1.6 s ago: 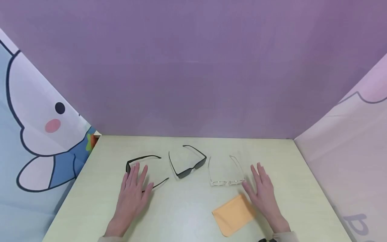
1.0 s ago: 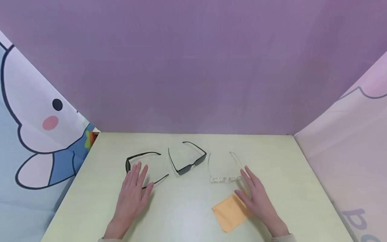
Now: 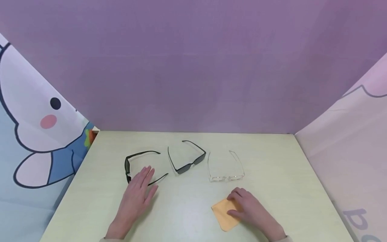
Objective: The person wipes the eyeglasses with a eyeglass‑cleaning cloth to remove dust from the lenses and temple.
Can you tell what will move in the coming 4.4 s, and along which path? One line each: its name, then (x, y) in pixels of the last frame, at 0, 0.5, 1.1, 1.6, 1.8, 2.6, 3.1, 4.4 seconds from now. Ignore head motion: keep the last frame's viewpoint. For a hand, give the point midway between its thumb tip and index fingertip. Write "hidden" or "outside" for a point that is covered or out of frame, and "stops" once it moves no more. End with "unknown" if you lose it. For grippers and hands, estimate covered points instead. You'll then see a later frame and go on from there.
orange cleaning cloth: (229, 212) (227, 213) (226, 211) (231, 200) (231, 198) (232, 193) (235, 197) (227, 187)
thick black sunglasses with yellow mirrored lenses: (128, 173) (128, 173) (128, 173) (128, 173) (128, 173) (128, 174) (128, 174) (153, 164)
left hand: (154, 178) (155, 179) (153, 180) (146, 184) (144, 185) (140, 186) (139, 187) (151, 183)
right hand: (227, 207) (226, 209) (228, 205) (231, 197) (231, 195) (231, 187) (233, 190) (229, 186)

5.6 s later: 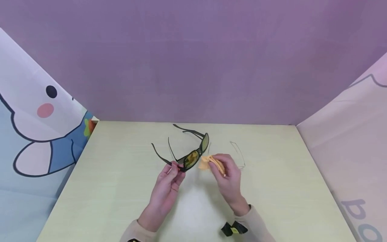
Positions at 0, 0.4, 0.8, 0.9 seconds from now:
orange cleaning cloth: (210, 163) (202, 161) (207, 157) (203, 161)
right hand: (211, 160) (199, 161) (203, 157) (200, 160)

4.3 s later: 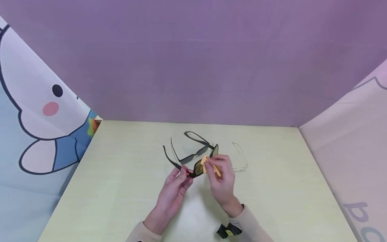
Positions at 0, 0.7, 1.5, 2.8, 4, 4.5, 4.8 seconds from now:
orange cleaning cloth: (208, 165) (208, 169) (217, 166) (219, 169) (219, 169) (225, 161) (224, 161)
thick black sunglasses with yellow mirrored lenses: (206, 159) (205, 159) (208, 162) (210, 164) (210, 165) (212, 168) (211, 169)
right hand: (204, 163) (206, 167) (214, 162) (216, 165) (216, 165) (222, 158) (220, 158)

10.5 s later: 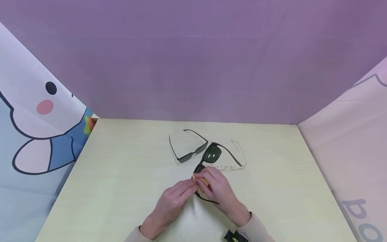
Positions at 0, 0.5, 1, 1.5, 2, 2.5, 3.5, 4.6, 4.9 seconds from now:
orange cleaning cloth: (200, 179) (200, 178) (204, 173) (219, 157) (217, 159) (218, 159) (217, 157) (218, 158) (215, 163)
right hand: (194, 178) (196, 176) (200, 170) (215, 153) (214, 156) (215, 157) (213, 155) (214, 156) (210, 161)

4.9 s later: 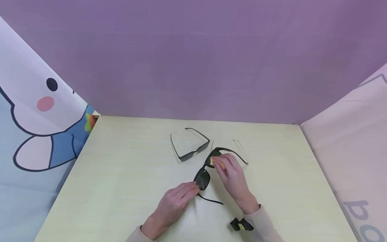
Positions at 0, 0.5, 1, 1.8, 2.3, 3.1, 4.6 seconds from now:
orange cleaning cloth: (216, 163) (217, 164) (224, 166) (201, 183) (204, 183) (218, 165) (209, 180)
thick black sunglasses with yellow mirrored lenses: (205, 166) (205, 167) (201, 169) (205, 181) (204, 189) stops
left hand: (195, 190) (196, 191) (199, 192) (203, 193) stops
right hand: (212, 160) (212, 163) (220, 163) (200, 181) (201, 178) (211, 163) (202, 176)

